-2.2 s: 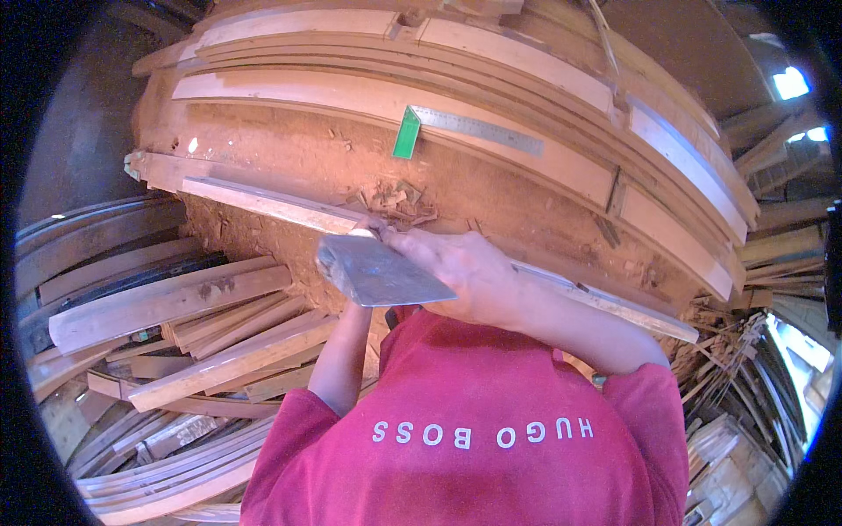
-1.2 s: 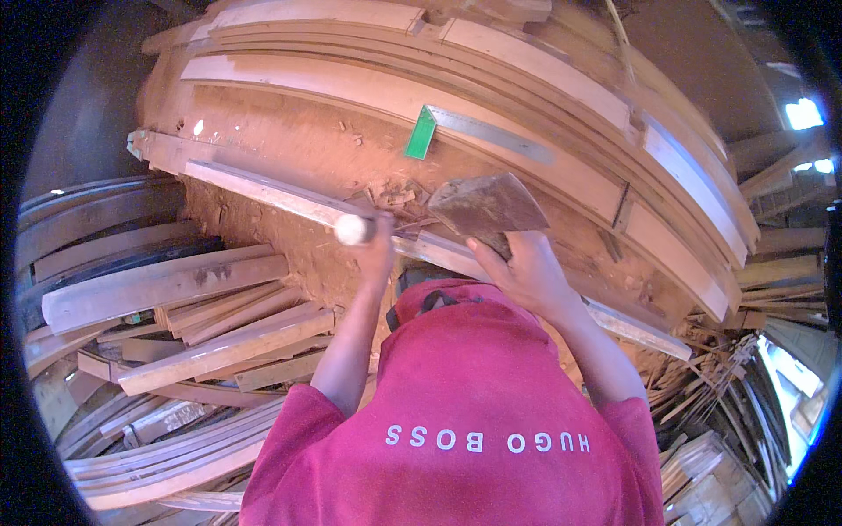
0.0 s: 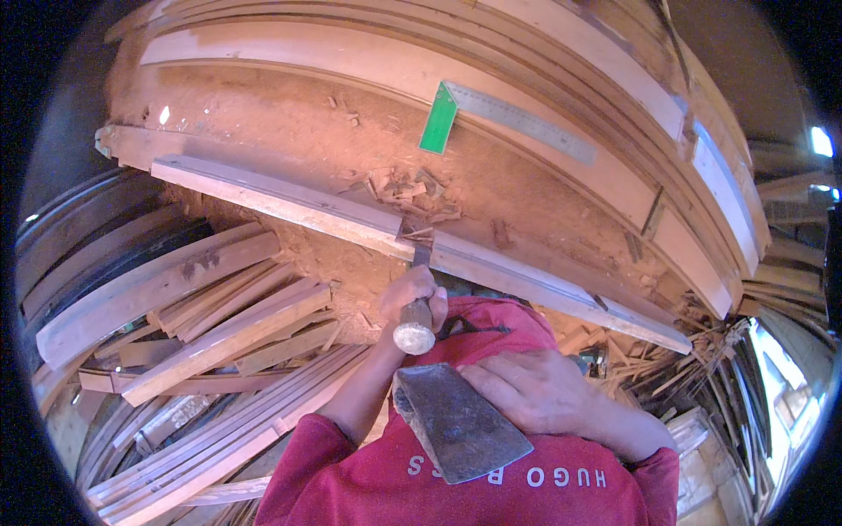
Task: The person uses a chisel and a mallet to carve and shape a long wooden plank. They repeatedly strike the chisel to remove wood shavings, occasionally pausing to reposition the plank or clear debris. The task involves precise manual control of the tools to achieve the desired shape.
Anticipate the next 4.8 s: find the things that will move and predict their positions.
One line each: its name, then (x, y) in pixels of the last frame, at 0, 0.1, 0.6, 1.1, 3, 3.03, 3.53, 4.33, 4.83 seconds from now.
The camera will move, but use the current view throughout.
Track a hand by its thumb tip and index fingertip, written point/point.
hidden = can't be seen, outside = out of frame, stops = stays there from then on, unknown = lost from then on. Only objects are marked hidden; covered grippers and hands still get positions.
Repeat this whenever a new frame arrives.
wooden-handled chisel: (417, 300) (416, 296) (425, 294) (409, 297) (396, 264) (395, 269) (394, 284) (380, 265) (386, 273)
short-handled steel hatchet (mallet): (458, 418) (455, 418) (461, 400) (483, 394) (517, 290) (521, 289) (502, 326) (413, 346) (393, 344)
left hand: (440, 288)/(431, 295) (440, 283)/(431, 291) (446, 280)/(436, 288) (434, 285)/(423, 291) (411, 248)/(403, 254) (411, 254)/(402, 260) (413, 268)/(406, 276) (400, 252)/(395, 254) (408, 259)/(402, 262)
right hand: (490, 401)/(467, 371) (489, 400)/(465, 370) (497, 379)/(480, 352) (511, 382)/(496, 354) (519, 319)/(530, 287) (525, 316)/(535, 286) (514, 348)/(516, 309) (469, 353)/(460, 325) (458, 361)/(446, 326)

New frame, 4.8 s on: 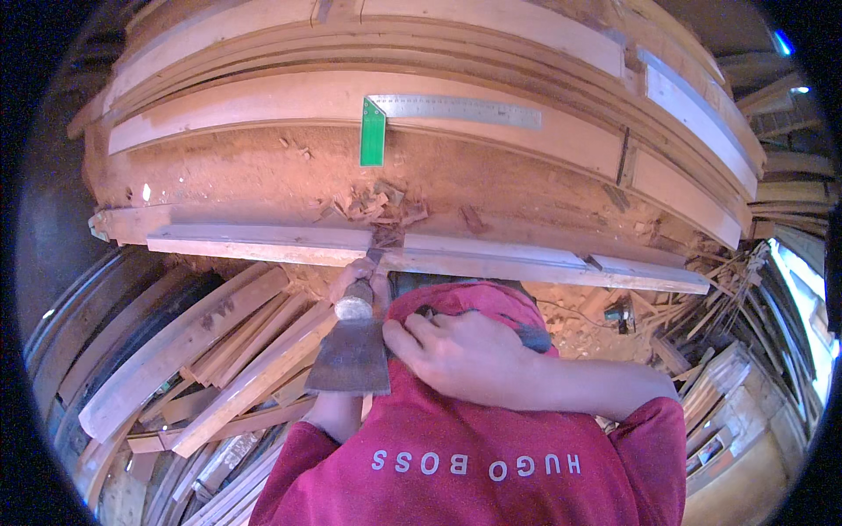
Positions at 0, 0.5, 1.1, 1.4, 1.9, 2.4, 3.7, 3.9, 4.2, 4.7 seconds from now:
wooden-handled chisel: (359, 289) (355, 294) (311, 261) (320, 239) (427, 362) (644, 277) (629, 260) (615, 244) (614, 245) (615, 258)
short-handled steel hatchet (mallet): (355, 355) (364, 404) (404, 299) (601, 288) (635, 356) (636, 386) (644, 382) (666, 371) (702, 347) (676, 333)
left hand: (376, 271)/(370, 275) (376, 273)/(369, 277) (333, 239)/(322, 237) (347, 262)/(336, 229) (444, 389)/(443, 355) (647, 287)/(650, 273) (641, 268)/(640, 259) (625, 257)/(626, 238) (626, 263)/(630, 236) (629, 275)/(633, 260)
right hand: (419, 359)/(400, 330) (420, 366)/(401, 341) (443, 322)/(445, 293) (570, 309)/(576, 310) (617, 357)/(611, 361) (625, 384)/(619, 385) (628, 384)/(624, 378) (646, 382)/(647, 377) (679, 369)/(687, 358) (658, 360)/(666, 351)

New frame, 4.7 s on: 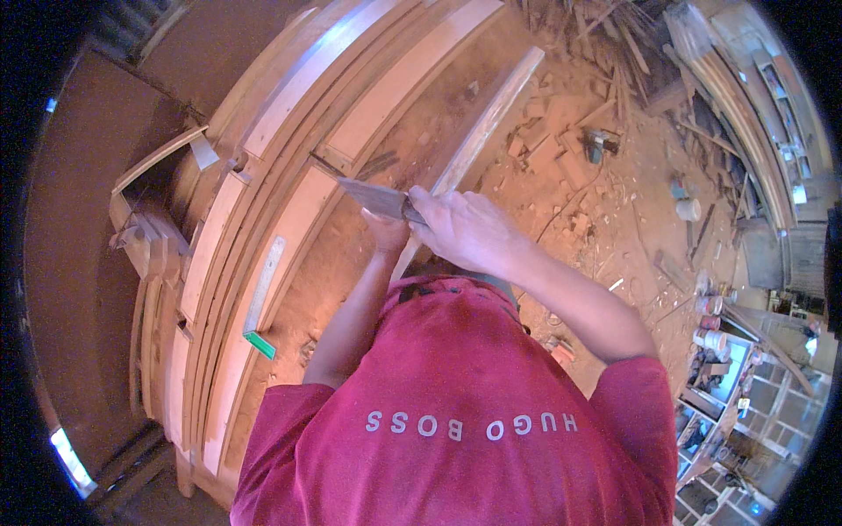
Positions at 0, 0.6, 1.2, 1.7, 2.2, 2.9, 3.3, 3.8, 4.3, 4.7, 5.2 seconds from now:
wooden-handled chisel: (376, 214) (370, 219) (368, 210) (317, 211) (379, 192) (400, 183) (391, 190) (406, 219) (370, 194) (381, 209) (371, 207)
short-handled steel hatchet (mallet): (382, 201) (386, 201) (470, 185) (528, 239) (514, 238) (503, 231) (427, 172) (430, 196) (519, 214) (505, 244) (497, 245)
left hand: (402, 198)/(391, 189) (396, 202)/(389, 196) (377, 191)/(371, 197) (320, 187)/(320, 194) (395, 173)/(384, 175) (416, 173)/(405, 173) (425, 185)/(415, 168) (420, 208)/(417, 206) (386, 178)/(375, 181) (400, 195)/(392, 197) (389, 197)/(381, 194)
right hand: (414, 227)/(423, 205) (398, 230)/(409, 198) (461, 223)/(474, 213) (509, 265)/(513, 260) (498, 267)/(503, 258) (490, 264)/(500, 254) (445, 200)/(459, 185) (455, 227)/(467, 212) (498, 249)/(506, 233) (491, 277)/(497, 266) (486, 281)/(493, 270)

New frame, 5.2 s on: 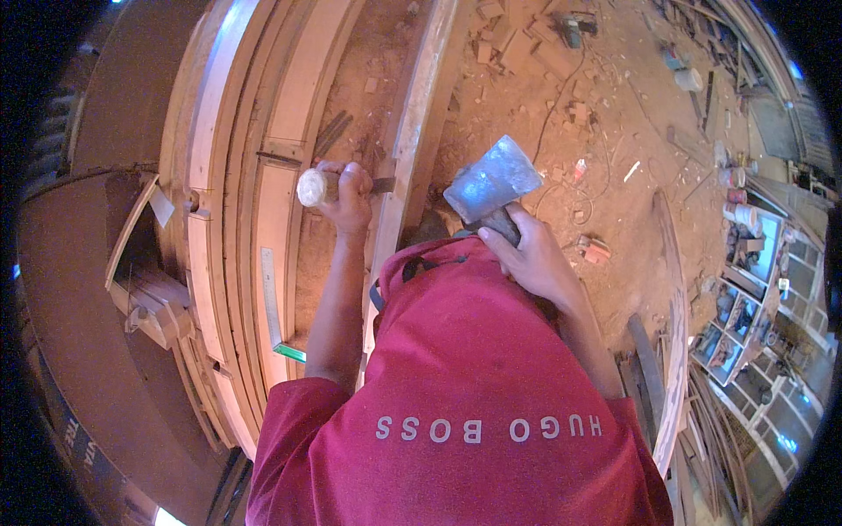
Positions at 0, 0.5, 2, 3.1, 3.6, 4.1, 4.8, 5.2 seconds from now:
wooden-handled chisel: (335, 187) (337, 183) (343, 182) (342, 200) (338, 179) (341, 163) (337, 152) (345, 149)
short-handled steel hatchet (mallet): (491, 185) (488, 189) (432, 131) (316, 185) (493, 142) (516, 163) (503, 171) (500, 169)
left hand: (352, 167)/(341, 168) (351, 161)/(340, 163) (361, 165)/(352, 163) (374, 176)/(360, 163) (356, 161)/(350, 166) (361, 142)/(347, 145) (355, 132)/(340, 130) (364, 130)/(349, 131)
right hand: (487, 233)/(494, 215) (485, 235)/(492, 220) (436, 198)/(448, 171) (378, 201)/(392, 174) (482, 195)/(491, 182) (500, 208)/(505, 189) (493, 215)/(497, 196) (490, 214)/(495, 197)

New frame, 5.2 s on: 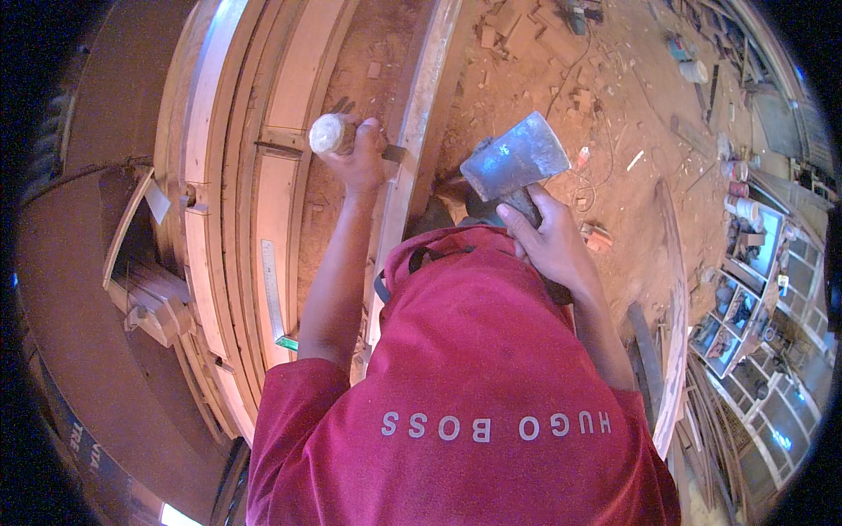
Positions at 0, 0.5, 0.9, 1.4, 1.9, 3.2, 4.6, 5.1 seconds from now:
wooden-handled chisel: (349, 139) (350, 141) (354, 145) (357, 148) (361, 151) (452, 196) (424, 186) (420, 187)
short-handled steel hatchet (mallet): (514, 163) (501, 148) (442, 101) (294, 123) (357, 136) (540, 131) (490, 112) (484, 112)
left hand: (369, 119)/(353, 120) (360, 122)/(348, 122) (379, 130)/(360, 123) (392, 139)/(377, 126) (396, 132)/(383, 123) (478, 197)/(464, 186) (452, 187)/(432, 178) (448, 188)/(429, 181)
right hand: (504, 210)/(508, 192) (493, 199)/(504, 193) (444, 176)/(460, 148) (367, 180)/(390, 140) (411, 167)/(424, 134) (512, 173)/(520, 174) (474, 162)/(485, 165) (468, 163)/(481, 167)

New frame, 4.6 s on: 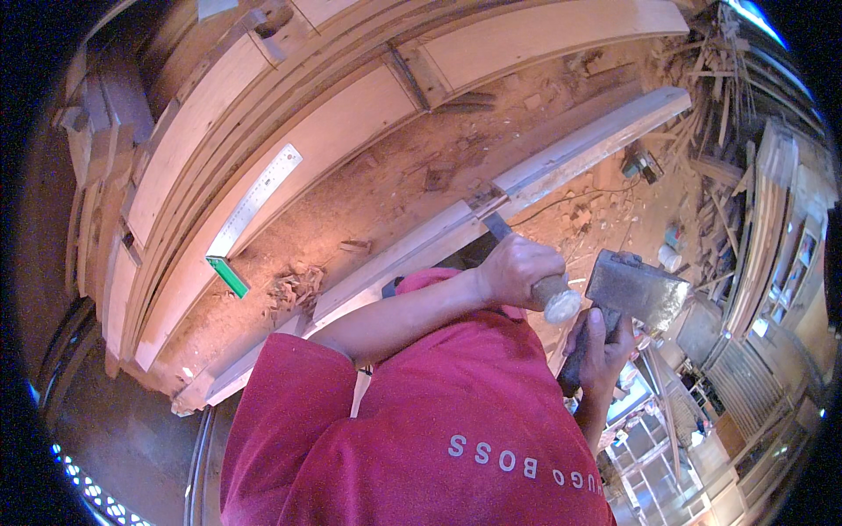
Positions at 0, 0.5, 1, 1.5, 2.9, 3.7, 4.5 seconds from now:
wooden-handled chisel: (535, 275) (533, 274) (533, 275) (530, 252) (494, 195) (542, 247) (543, 249)
short-handled steel hatchet (mallet): (634, 295) (633, 292) (633, 291) (660, 354) (604, 303) (650, 308) (652, 324)
left hand: (558, 298)/(551, 280) (555, 297)/(548, 280) (553, 299)/(549, 280) (553, 275)/(546, 253) (504, 194)/(493, 191) (564, 277)/(558, 254) (568, 276)/(557, 259)
right hand: (596, 309)/(594, 311) (595, 308)/(592, 310) (595, 306)/(594, 308) (600, 344)/(603, 331) (574, 316)/(578, 299) (607, 322)/(606, 324) (601, 338)/(618, 316)

